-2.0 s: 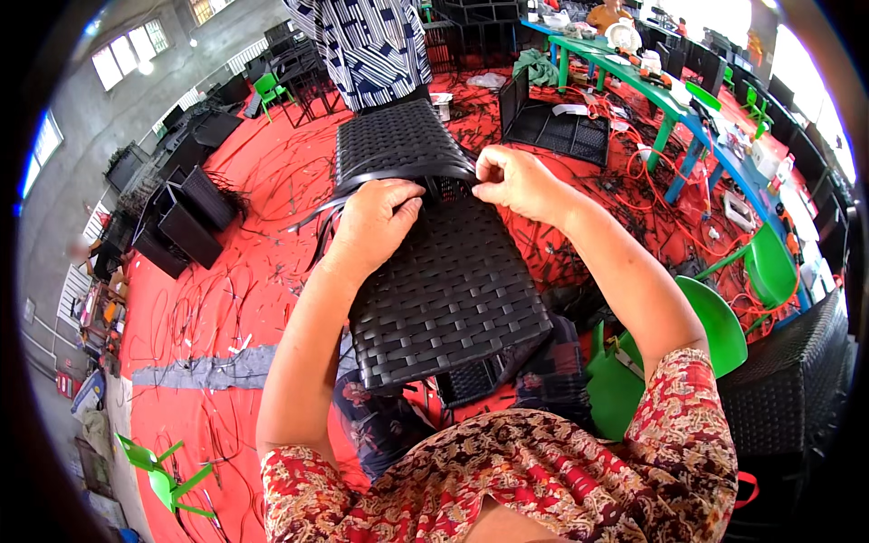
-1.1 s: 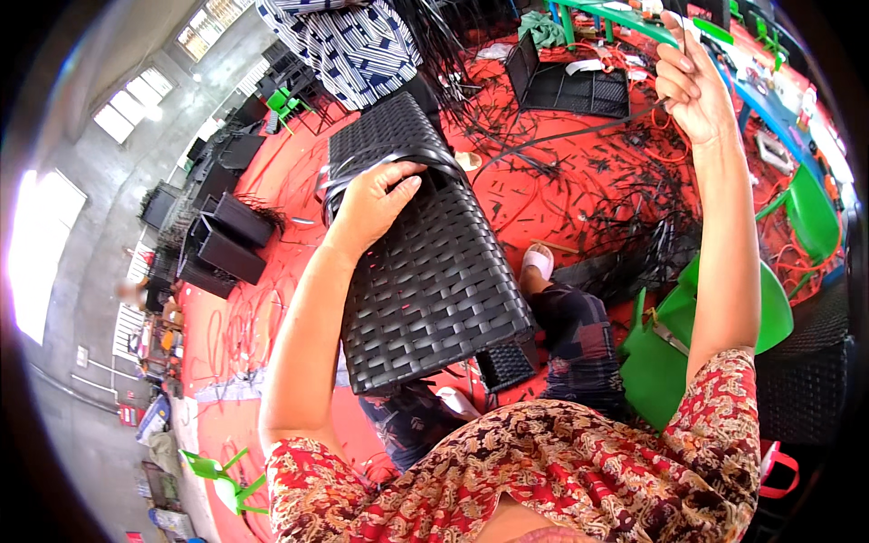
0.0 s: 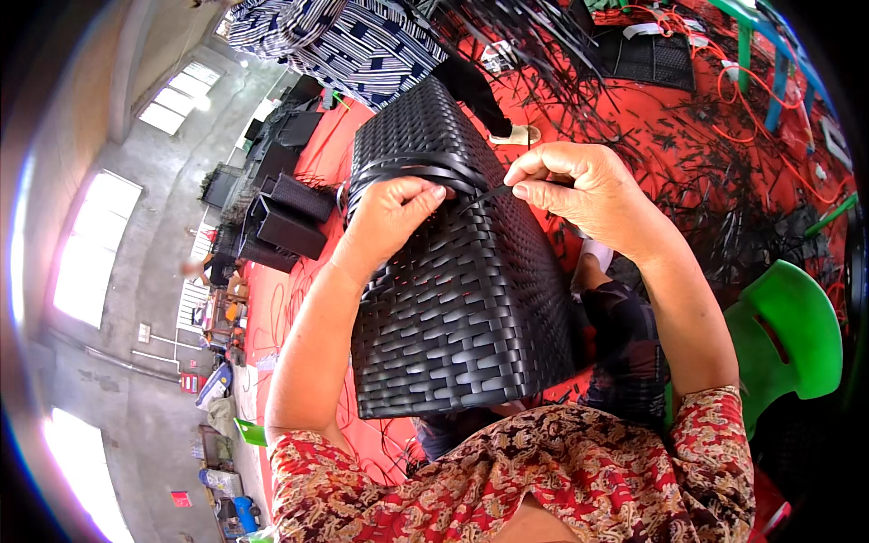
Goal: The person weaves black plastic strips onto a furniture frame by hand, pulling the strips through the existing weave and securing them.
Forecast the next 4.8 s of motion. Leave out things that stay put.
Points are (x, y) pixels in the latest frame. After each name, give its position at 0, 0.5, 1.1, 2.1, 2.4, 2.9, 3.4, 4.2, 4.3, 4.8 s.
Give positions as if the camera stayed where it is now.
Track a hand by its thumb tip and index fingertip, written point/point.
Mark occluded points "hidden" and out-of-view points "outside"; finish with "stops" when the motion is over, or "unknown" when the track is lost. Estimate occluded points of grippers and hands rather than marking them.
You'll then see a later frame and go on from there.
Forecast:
black woven furniture frame: (448, 258) (456, 246) (462, 247) (461, 249) (466, 239) (467, 234) (464, 241) (448, 244) (449, 244) (458, 245)
black plastic weaving strip: (496, 194) (516, 174) (524, 180) (520, 180) (512, 181) (514, 161) (512, 165) (499, 178) (497, 175) (461, 175)
left hand: (441, 197)/(442, 199) (462, 181)/(465, 183) (460, 190)/(464, 182) (462, 184)/(463, 184) (479, 167)/(477, 166) (469, 163)/(468, 152) (464, 172)/(465, 157) (472, 182)/(471, 179) (470, 170)/(473, 167) (448, 173)/(455, 173)
right hand: (521, 192)/(515, 184) (547, 178)/(540, 167) (558, 181)/(552, 176) (554, 174)/(548, 175) (541, 184)/(539, 183) (544, 155)/(550, 165) (543, 158)/(549, 168) (516, 170)/(523, 175) (521, 163)/(525, 163) (461, 176)/(480, 183)

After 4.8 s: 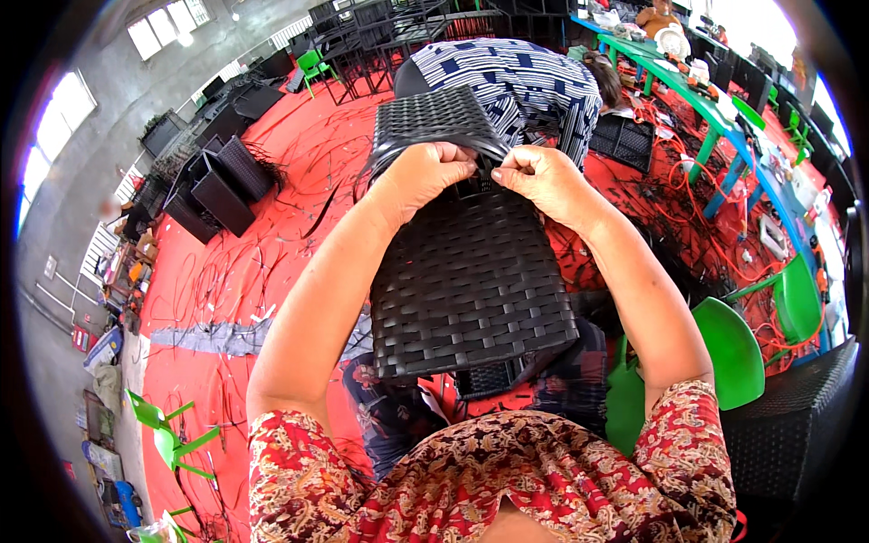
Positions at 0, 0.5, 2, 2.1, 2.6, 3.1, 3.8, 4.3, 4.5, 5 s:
black woven furniture frame: (462, 238) (470, 241) (474, 242) (476, 240) (472, 240) (445, 255) stops
black plastic weaving strip: (486, 174) (486, 182) (427, 174) (428, 179) (433, 191) (405, 186) (421, 196) (418, 204) (416, 212) (412, 218)
left hand: (474, 168)/(474, 171) (475, 193)/(473, 187) (415, 170)/(423, 172) (413, 179)/(415, 177) (423, 200)/(426, 200) (401, 187)/(398, 193) (420, 202)/(429, 203) (421, 203)/(427, 206) (407, 210)/(414, 212) (399, 225)/(405, 221)
right hand: (492, 173)/(504, 185) (497, 182)/(514, 187) (430, 173)/(446, 184) (430, 175)/(448, 186) (435, 190)/(450, 195) (407, 192)/(419, 194) (417, 185)/(432, 184) (402, 187)/(419, 189) (404, 147)/(414, 164) (397, 169)/(408, 180)

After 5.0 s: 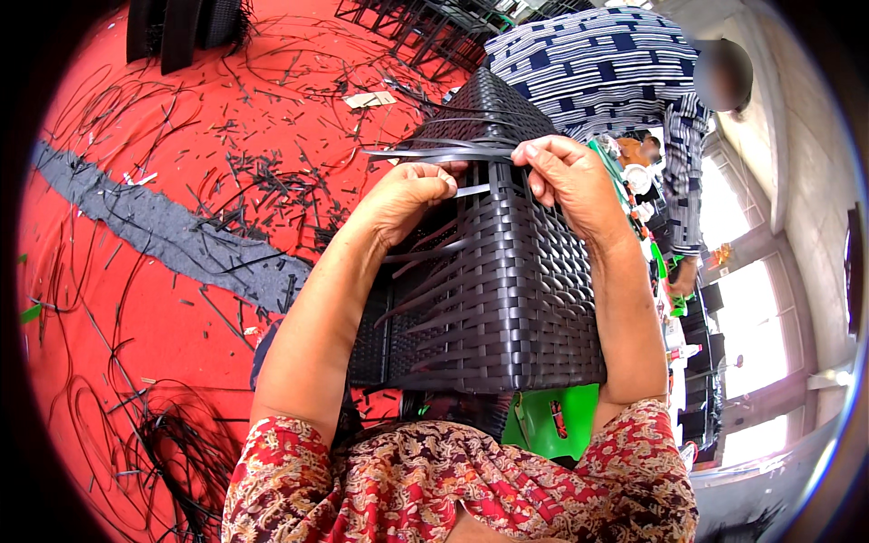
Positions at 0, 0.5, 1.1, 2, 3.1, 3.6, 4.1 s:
black woven furniture frame: (489, 251) (474, 252) (467, 265) (473, 271) (515, 248) (508, 239) (517, 233)
black plastic weaving strip: (471, 190) (467, 183) (470, 191) (494, 213) (398, 221) hidden hidden
left hand: (454, 187)/(456, 186) (459, 183)/(464, 186) (469, 185)/(471, 185) (491, 212)/(494, 203) (366, 266)/(368, 263) (465, 225)/(492, 222) (510, 205)/(514, 187)
right hand: (528, 149)/(520, 163) (474, 176)/(498, 181) (472, 180)/(495, 182) (493, 192)/(513, 197) (573, 237)/(568, 223) (537, 235)/(532, 221) (579, 246)/(574, 237)

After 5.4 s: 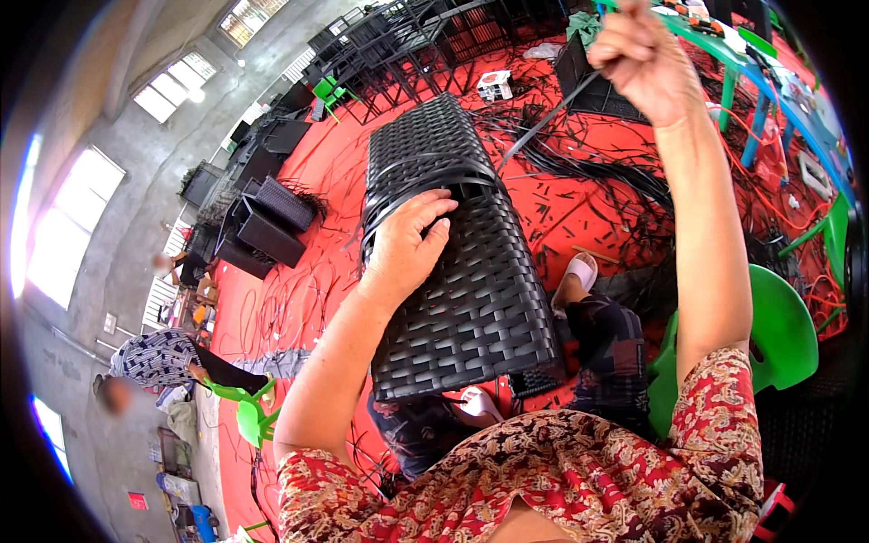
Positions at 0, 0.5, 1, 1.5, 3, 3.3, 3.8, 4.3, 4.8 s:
black woven furniture frame: (451, 244) (450, 245) (452, 256) (449, 259) (470, 247) (471, 244) stops
black plastic weaving strip: (550, 117) (576, 144) (582, 165) (492, 196) (452, 176) (457, 174) (459, 178) (427, 177) (439, 192)
left hand: (443, 224)/(451, 206) (448, 194)/(446, 188) (445, 216)/(445, 207) (447, 215)/(450, 206) (445, 185)/(448, 186) (452, 197)/(454, 193) (451, 184)/(452, 184) (425, 206)/(423, 204) (433, 209)/(435, 195)
right hand: outside (651, 42)/(631, 60) (683, 81)/(662, 56) (530, 191)/(525, 180) (461, 178)/(466, 176) (469, 175)/(468, 164) (463, 175)/(461, 167) (432, 183)/(437, 183) (445, 190)/(455, 195)

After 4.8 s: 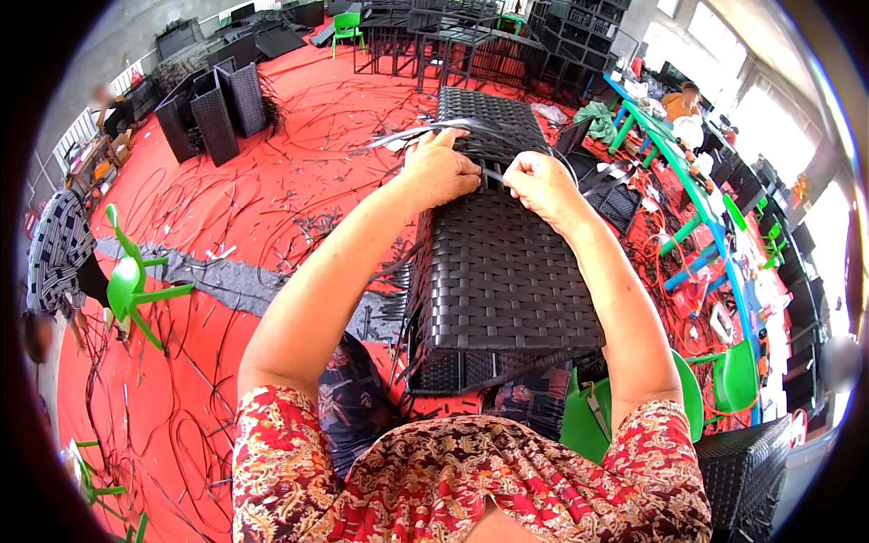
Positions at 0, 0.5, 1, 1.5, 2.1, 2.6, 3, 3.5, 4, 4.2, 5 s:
black woven furniture frame: (500, 238) (501, 239) (488, 236) (481, 237) (478, 241) (468, 247) (460, 251) (469, 262) (453, 270) (446, 269) (499, 238)
black plastic weaving strip: (493, 175) (499, 180) (471, 158) (473, 173) (465, 176) (460, 173) (450, 174) (469, 190) (465, 205) (459, 214) (424, 238)
left hand: (476, 185)/(479, 174) (480, 187)/(483, 174) (462, 153)/(464, 156) (450, 179)/(451, 175) (451, 182)/(452, 173) (444, 173)/(441, 158) (444, 187)/(447, 183) (472, 195)/(478, 186) (449, 217)/(447, 217) (433, 229)/(433, 228) (392, 270)/(393, 270)
right hand: (506, 177)/(508, 186) (511, 179)/(513, 189) (484, 160)/(489, 163) (482, 164)/(489, 173) (479, 179)/(491, 182) (469, 170)/(475, 165) (455, 166)/(471, 173) (464, 180)/(482, 180) (464, 167)/(467, 163) (461, 161)/(465, 159) (513, 219)/(506, 195)

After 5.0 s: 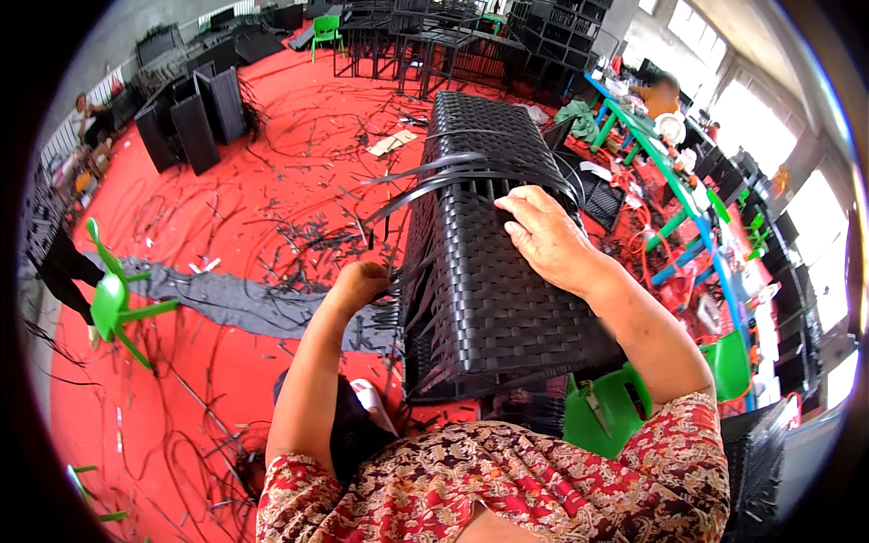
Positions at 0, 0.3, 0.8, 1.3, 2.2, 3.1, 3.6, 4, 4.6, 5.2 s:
black plastic weaving strip: hidden hidden (549, 190) (658, 174) (594, 209) (545, 202) (550, 210) (549, 207) (564, 216) (554, 212)
left hand: (383, 278)/(384, 279) (444, 210)/(449, 197) (503, 202)/(510, 193) (544, 184)/(519, 180) (522, 188)/(514, 184) (520, 187)/(512, 172) (533, 187)/(531, 169) (535, 188)/(531, 169) (536, 185)/(532, 171) (546, 191)/(538, 169)
right hand: (508, 225)/(501, 201) (500, 215)/(496, 200) (552, 203)/(552, 196) (659, 183)/(651, 180) (637, 237)/(631, 225) (576, 225)/(570, 216) (574, 229)/(569, 221) (576, 225)/(575, 225) (586, 227)/(584, 223) (567, 225)/(567, 220)

